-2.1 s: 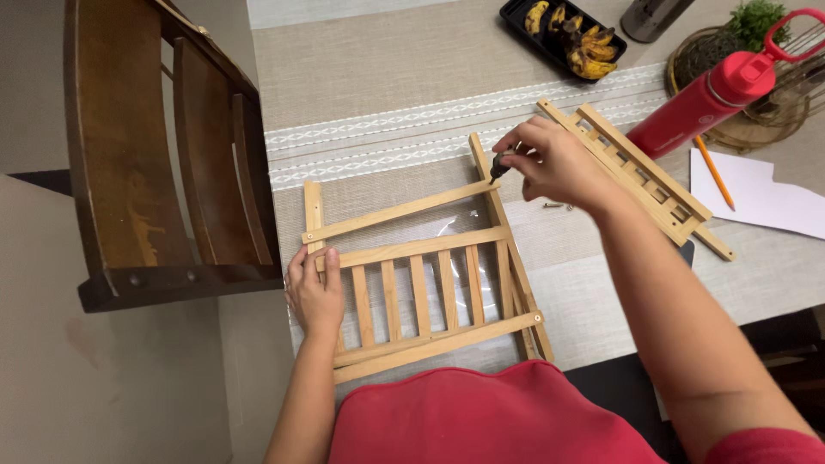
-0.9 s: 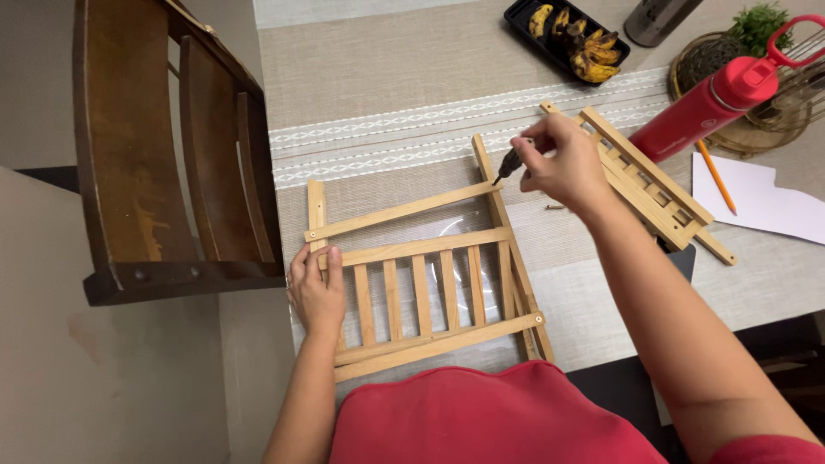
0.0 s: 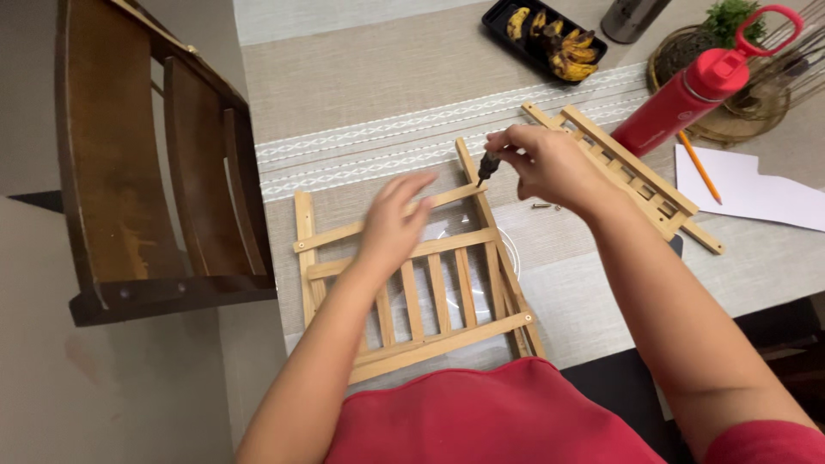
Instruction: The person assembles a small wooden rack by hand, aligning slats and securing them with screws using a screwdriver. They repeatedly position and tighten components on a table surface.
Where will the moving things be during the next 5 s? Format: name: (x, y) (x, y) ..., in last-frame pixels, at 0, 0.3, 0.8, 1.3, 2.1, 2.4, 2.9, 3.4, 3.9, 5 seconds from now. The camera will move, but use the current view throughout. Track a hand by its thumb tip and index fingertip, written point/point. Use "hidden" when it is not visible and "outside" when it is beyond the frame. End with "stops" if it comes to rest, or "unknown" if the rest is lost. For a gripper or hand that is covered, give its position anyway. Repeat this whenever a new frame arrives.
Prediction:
black screwdriver: (490, 164) (487, 163) (497, 170) (487, 167) (501, 166) (497, 168) (496, 169) (502, 170) (504, 173) (541, 237)
left hand: (431, 201)/(432, 176) (504, 172)/(504, 138) (513, 180)/(509, 159) (509, 181)/(495, 162) (507, 181)/(502, 158) (516, 183)/(493, 165) (510, 187)/(500, 168) (491, 195)/(490, 172) (485, 198)/(484, 184) (490, 196)/(485, 193)
right hand: (501, 158)/(493, 147) (507, 167)/(497, 158) (512, 168)/(516, 155) (502, 165)/(501, 155) (518, 164)/(501, 144) (508, 165)/(505, 151) (497, 179)/(495, 155) (498, 176)/(509, 154) (512, 179)/(506, 159) (559, 250)/(567, 249)

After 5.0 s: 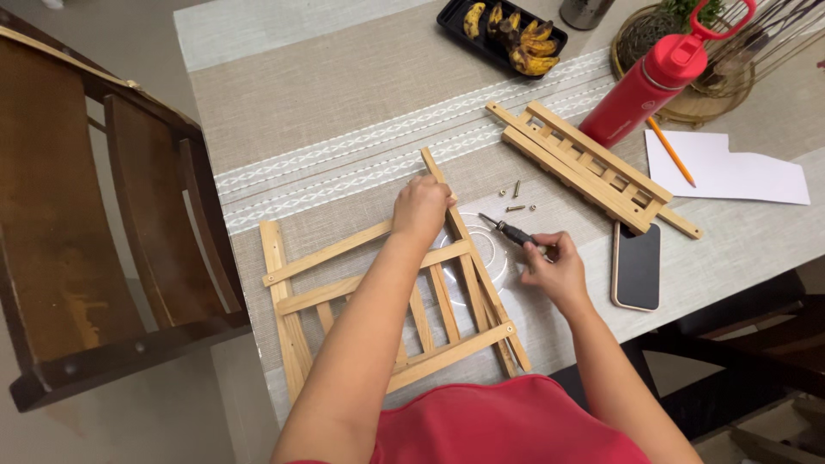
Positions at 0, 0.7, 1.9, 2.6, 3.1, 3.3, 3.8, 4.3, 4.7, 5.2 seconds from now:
black screwdriver: (513, 233) (504, 231) hidden (501, 220) (501, 220) (501, 220) (501, 220) (501, 220) (503, 215) (499, 179)
slatted wooden rack frame: (410, 291) (410, 291) (410, 291) (363, 305) (354, 317) (354, 317) (390, 296) (399, 293) (399, 292) (335, 323)
left hand: (452, 201)/(447, 198) (455, 199)/(452, 190) (360, 230)/(360, 218) (274, 274)/(274, 265) (250, 280)/(248, 267) (262, 282)/(261, 273) (274, 277)/(272, 273) (278, 276)/(275, 272) (279, 275)/(275, 269) (270, 293)/(256, 279)
right hand: (527, 248)/(536, 246) (510, 250)/(515, 236) (442, 196)/(444, 194) (500, 198)/(501, 192) (500, 207)/(502, 199) (503, 209)/(506, 203) (564, 229)/(560, 219) (629, 264)/(640, 258) (501, 236)/(514, 209) (477, 202)/(485, 181)

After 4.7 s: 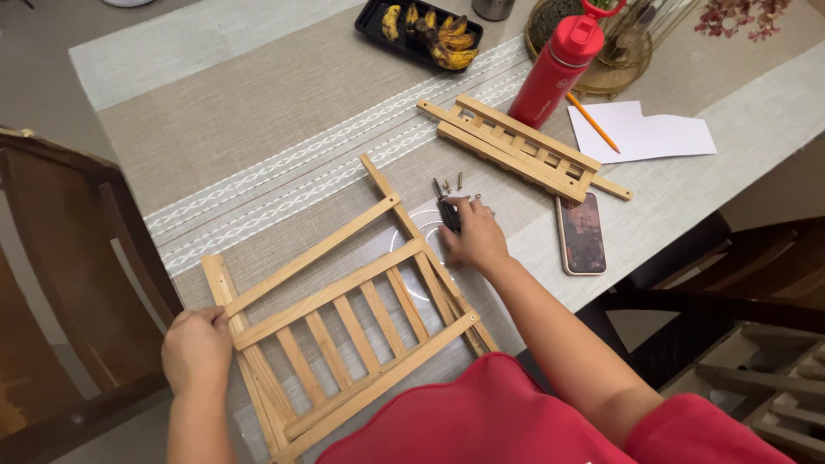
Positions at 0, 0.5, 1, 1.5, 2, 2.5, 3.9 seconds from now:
black screwdriver: (447, 211) (435, 178) (235, 283) (232, 286) (209, 304) (205, 300) (185, 315)
slatted wooden rack frame: (343, 307) (338, 313) (324, 316) (323, 321) (320, 324) stops
left hand: (223, 315)/(219, 309) (219, 335)/(200, 324) (215, 323)/(196, 314) (213, 326)/(193, 316) (213, 325)/(195, 317) (213, 325)/(196, 317) (212, 329)/(193, 325)
right hand: (444, 232)/(452, 204) (412, 204)/(415, 183) (191, 324)/(178, 312) (192, 322)/(181, 313) (150, 339)/(162, 312) (153, 336)/(160, 314) (129, 366)/(125, 354)

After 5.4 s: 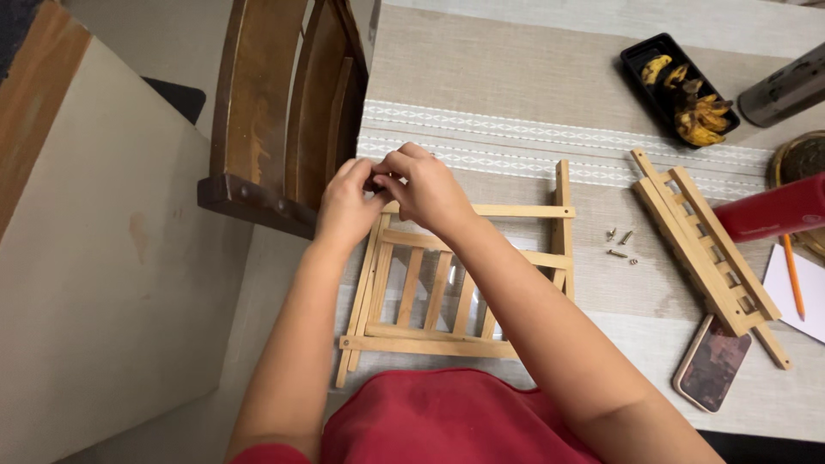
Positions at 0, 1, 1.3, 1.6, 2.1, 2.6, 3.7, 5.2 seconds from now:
left hand: (389, 189)/(380, 169) (379, 183)/(380, 162) (380, 181)/(373, 168) (380, 184)/(368, 162) (375, 186)/(372, 158) (377, 184)/(367, 174) (366, 185)/(366, 153) (385, 196)/(382, 166)

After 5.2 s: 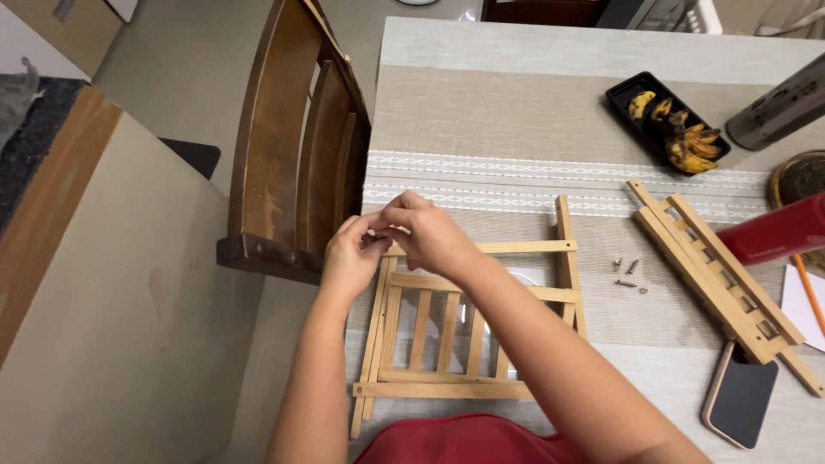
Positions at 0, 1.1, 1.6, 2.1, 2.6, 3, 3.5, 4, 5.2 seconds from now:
black screwdriver: (378, 236) (371, 240) (365, 238) (361, 238) (365, 236) (371, 228) (366, 236) (368, 236) (378, 229)
left hand: (388, 239)/(383, 211) (377, 240)/(366, 223) (372, 244)/(366, 221) (374, 238)/(359, 234) (373, 239)/(368, 218) (376, 238)/(367, 220) (379, 235)/(364, 220) (376, 238)/(369, 221) (385, 239)/(377, 221)
right hand: (387, 235)/(377, 226) (374, 232)/(378, 224) (373, 238)/(369, 229) (366, 240)/(366, 227) (369, 242)/(369, 228) (375, 226)/(372, 218) (372, 229)/(374, 223) (371, 233)/(372, 222) (379, 229)/(374, 220)

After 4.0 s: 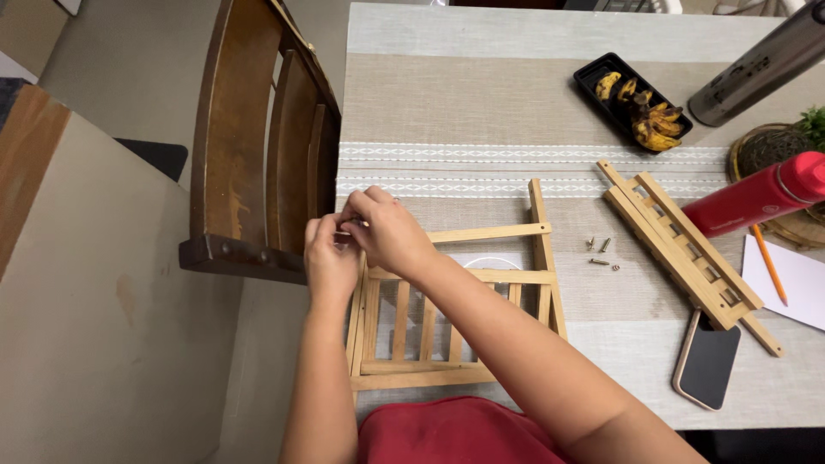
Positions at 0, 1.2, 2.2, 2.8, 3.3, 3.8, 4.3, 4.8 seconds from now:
black screwdriver: (347, 229) (357, 222) (363, 223) (362, 221) (361, 224) (360, 224) (362, 220) (367, 218)
left hand: (356, 231)/(348, 214) (365, 231)/(355, 213) (371, 233)/(360, 208) (371, 229)/(360, 213) stops
right hand: (348, 226)/(349, 215) (357, 221)/(351, 212) (367, 221)/(361, 211) (363, 221)/(353, 209) (367, 222)/(357, 215) (363, 222)/(364, 214) (362, 228)/(366, 214) (370, 220)/(362, 209)

